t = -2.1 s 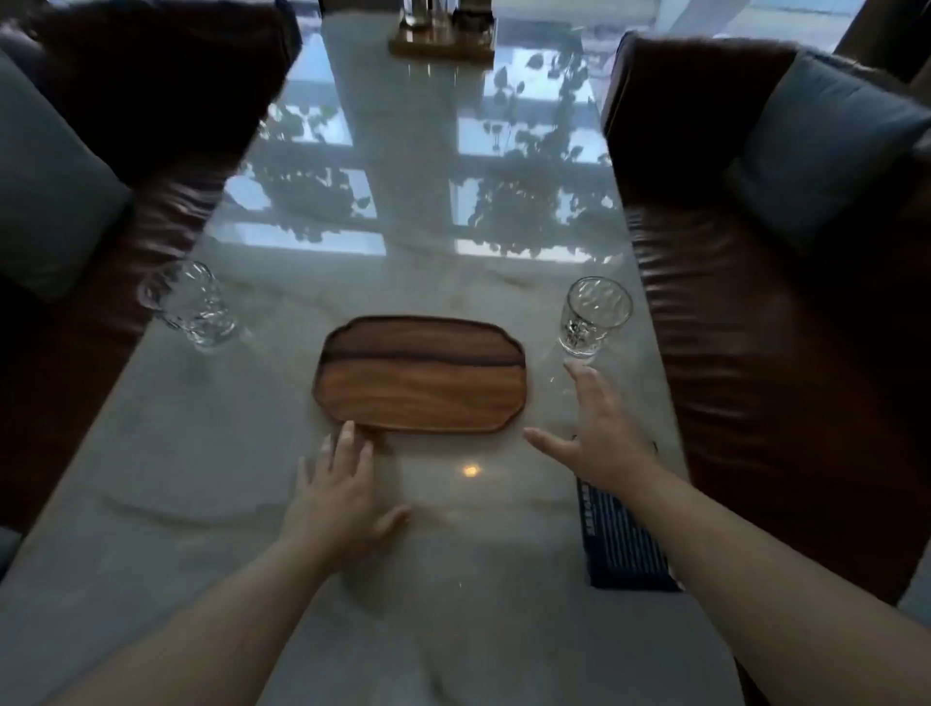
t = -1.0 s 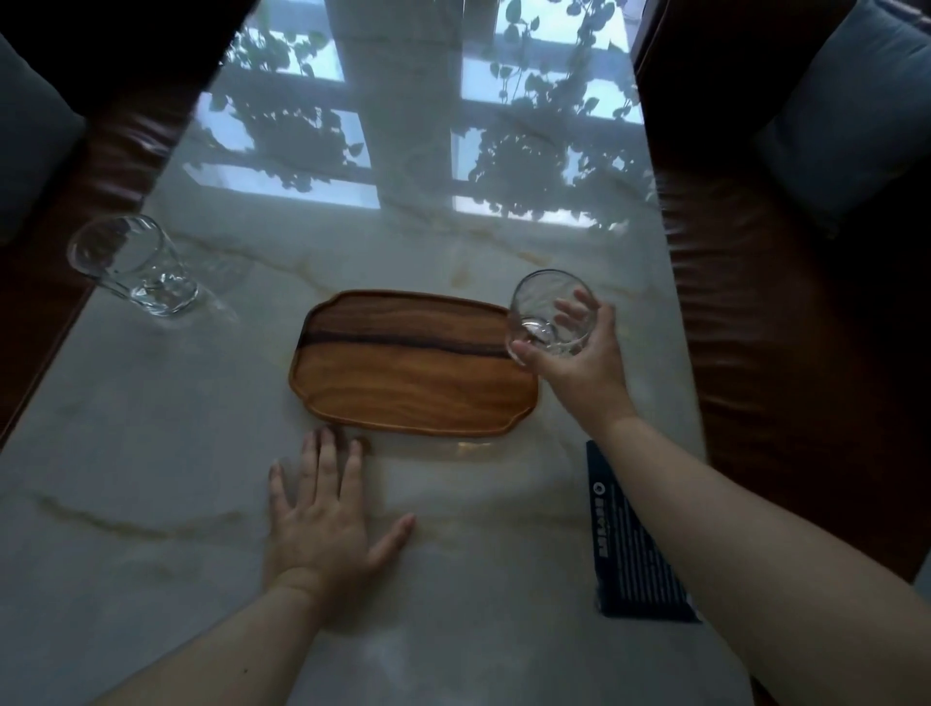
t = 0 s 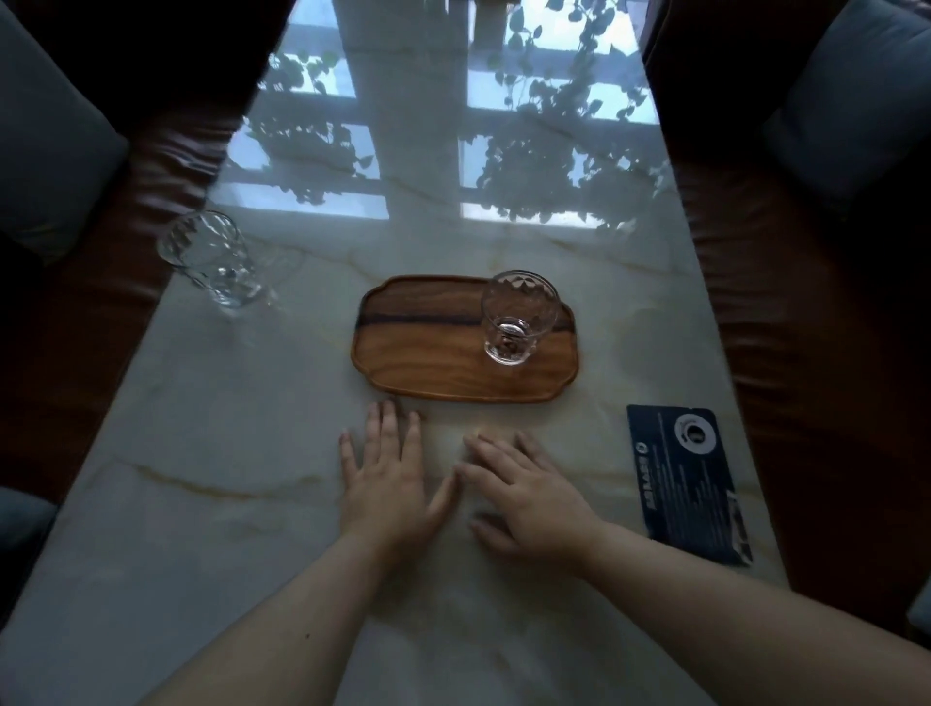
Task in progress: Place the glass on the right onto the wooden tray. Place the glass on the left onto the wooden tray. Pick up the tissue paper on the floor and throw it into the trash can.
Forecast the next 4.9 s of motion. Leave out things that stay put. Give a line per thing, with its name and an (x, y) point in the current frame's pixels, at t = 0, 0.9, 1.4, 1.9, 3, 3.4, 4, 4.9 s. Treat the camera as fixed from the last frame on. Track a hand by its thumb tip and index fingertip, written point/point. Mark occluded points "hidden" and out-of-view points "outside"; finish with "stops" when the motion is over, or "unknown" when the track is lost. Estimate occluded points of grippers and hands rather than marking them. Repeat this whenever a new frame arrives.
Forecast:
clear drinking glass: (212, 259) (212, 259) (233, 260) (375, 277) (415, 312) (415, 312) (415, 312) hidden
left hand: (454, 468)/(410, 414) (261, 256)/(147, 208) (266, 271)/(188, 237) (403, 311)/(347, 239) (260, 550)/(206, 439) outside/(78, 675) outside outside
right hand: (470, 521)/(457, 460) (394, 516)/(381, 443) (394, 516)/(381, 444) (398, 516)/(383, 442) (389, 531)/(369, 439) outside/(358, 566) outside outside

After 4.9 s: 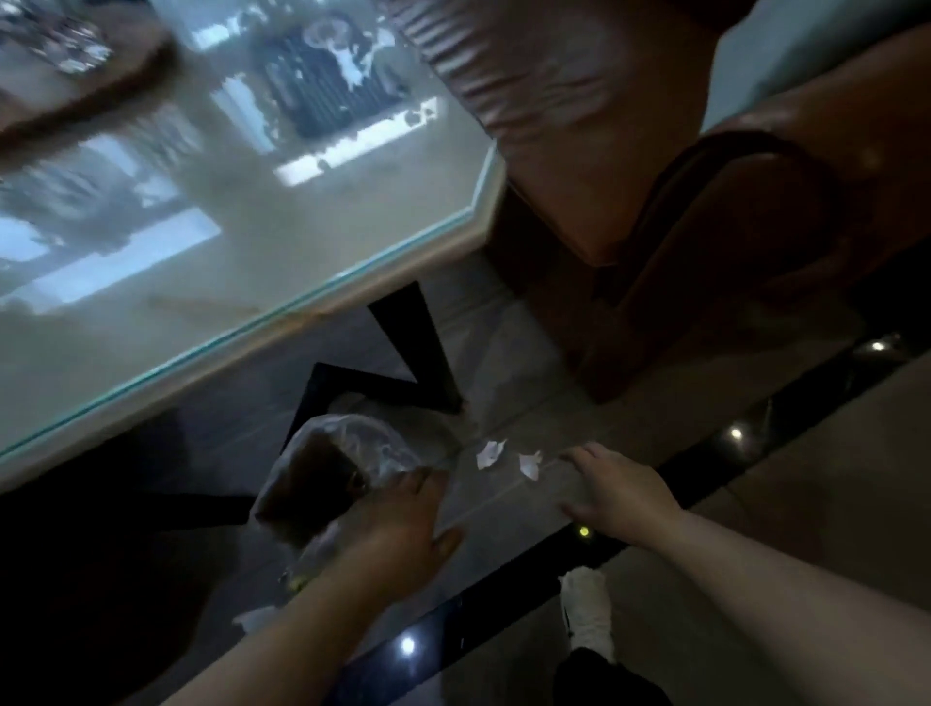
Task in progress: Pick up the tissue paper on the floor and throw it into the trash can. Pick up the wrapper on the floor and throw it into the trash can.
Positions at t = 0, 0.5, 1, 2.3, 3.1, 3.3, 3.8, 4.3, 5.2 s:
twisted white tissue: (490, 454) (490, 454) (490, 454) (509, 470) (327, 506) (308, 510) hidden hidden hidden
crumpled white tissue: (531, 466) (531, 466) (531, 472) (529, 454) (369, 484) (324, 503) hidden hidden hidden
flat white tissue piece: (256, 620) (256, 620) (256, 620) (256, 620) (256, 620) (256, 620) (256, 620) (256, 620) (265, 649)
yellow-green wrapper: (295, 582) (295, 582) (295, 582) (295, 582) (295, 582) (295, 582) (295, 582) (294, 590) (291, 603)
left hand: (464, 524)/(446, 463) (498, 487)/(489, 459) (490, 485)/(476, 457) (502, 464)/(497, 469) (318, 510)/(311, 510) (297, 512)/(292, 505) (264, 563)/(242, 534) (252, 638)/(228, 624) (268, 652)/(264, 659)
right hand: (553, 503)/(557, 452) (537, 485)/(541, 460) (531, 476)/(535, 475) (532, 449)/(539, 454) (372, 476)/(376, 478) (325, 494)/(326, 495) (285, 547)/(266, 518) (256, 641)/(234, 626) (302, 607)/(294, 597)

